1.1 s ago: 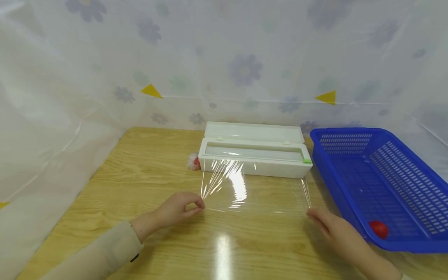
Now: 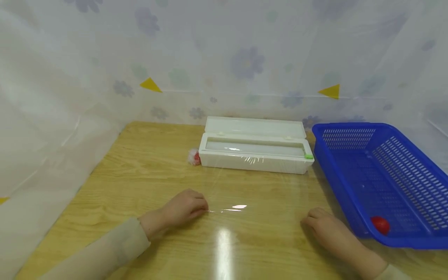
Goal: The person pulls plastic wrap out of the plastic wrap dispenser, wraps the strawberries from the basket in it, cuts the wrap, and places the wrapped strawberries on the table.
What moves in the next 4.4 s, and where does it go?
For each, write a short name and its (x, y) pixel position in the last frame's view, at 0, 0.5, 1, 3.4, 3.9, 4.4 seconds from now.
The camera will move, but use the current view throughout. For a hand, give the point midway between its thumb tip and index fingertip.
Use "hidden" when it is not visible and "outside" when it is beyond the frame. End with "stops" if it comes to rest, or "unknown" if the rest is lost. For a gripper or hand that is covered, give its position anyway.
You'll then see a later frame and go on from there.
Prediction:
red strawberry: (380, 225) (380, 225) (380, 225) hidden (373, 207) (381, 195)

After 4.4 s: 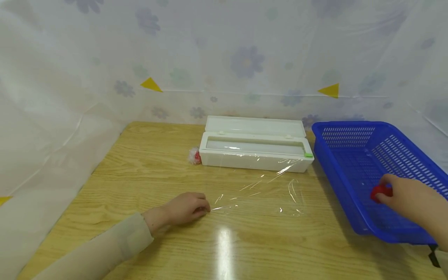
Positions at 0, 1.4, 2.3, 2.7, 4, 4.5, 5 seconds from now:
red strawberry: (381, 193) (316, 169) (260, 172) (248, 182) (250, 187) stops
clear plastic wrap sheet: (258, 189) (257, 189) (255, 188) (254, 189) (245, 181) (250, 176) (251, 175)
left hand: (209, 213) (210, 213) (209, 213) (210, 212) (208, 199) (209, 183) (204, 182)
right hand: (384, 192) (314, 171) (259, 172) (249, 181) (248, 189) stops

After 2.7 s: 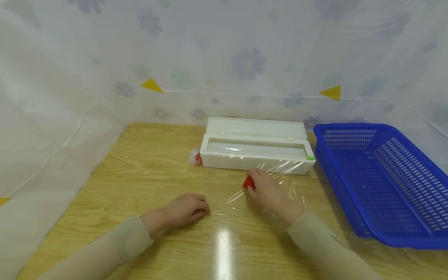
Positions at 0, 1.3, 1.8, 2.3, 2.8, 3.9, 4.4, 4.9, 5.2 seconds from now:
clear plastic wrap sheet: (255, 191) (246, 182) (251, 178) (252, 177) (253, 177) (253, 174) stops
left hand: (210, 214) (209, 201) (210, 185) (205, 183) (239, 206) (250, 186) stops
right hand: (250, 182) (249, 191) (253, 192) (252, 190) (253, 187) (257, 183) (261, 179) (283, 193) (282, 181)

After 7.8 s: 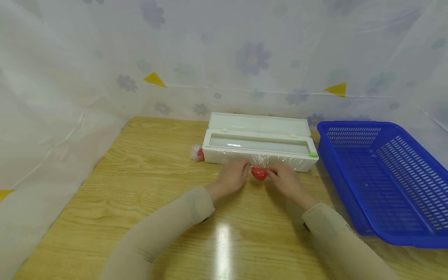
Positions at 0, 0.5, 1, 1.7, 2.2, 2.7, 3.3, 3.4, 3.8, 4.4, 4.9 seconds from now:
clear plastic wrap sheet: (260, 164) (259, 163) (259, 163) (259, 162) (259, 162) (260, 162) (264, 166) (265, 166) (266, 166) (269, 166) (248, 160)
left hand: (253, 166) (249, 169) (248, 167) (248, 166) (248, 165) (248, 167) (248, 167) (248, 167) (248, 166) (266, 160) (310, 152)
right hand: (269, 174) (270, 173) (272, 166) (269, 168) (270, 171) (273, 164) (301, 162) (302, 163) (309, 163) stops

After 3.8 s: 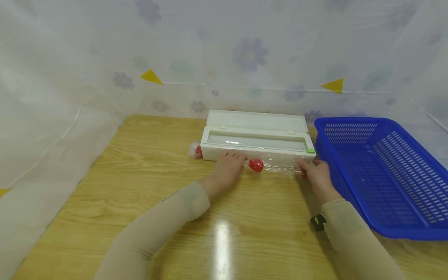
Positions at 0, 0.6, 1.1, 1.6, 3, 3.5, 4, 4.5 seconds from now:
clear plastic wrap sheet: (264, 163) (268, 163) (246, 157) (258, 158) (253, 160) (252, 159) (247, 159) (275, 168)
green slide cutter: (310, 151) (310, 151) (310, 151) (311, 151) (305, 149) (298, 149) (292, 149) (287, 149)
left hand: (247, 163) (264, 157) (308, 148) (312, 151) (304, 149) (299, 148) (293, 148) (288, 148)

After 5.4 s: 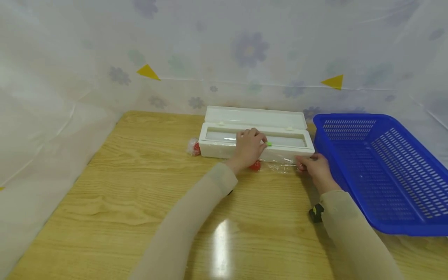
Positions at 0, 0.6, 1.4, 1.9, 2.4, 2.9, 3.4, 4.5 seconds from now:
green slide cutter: (268, 144) (261, 143) (255, 143) (248, 143) (236, 142) (233, 141) (229, 141) (212, 140)
left hand: (270, 143) (262, 143) (256, 143) (249, 143) (237, 142) (233, 142) (229, 141) (213, 140)

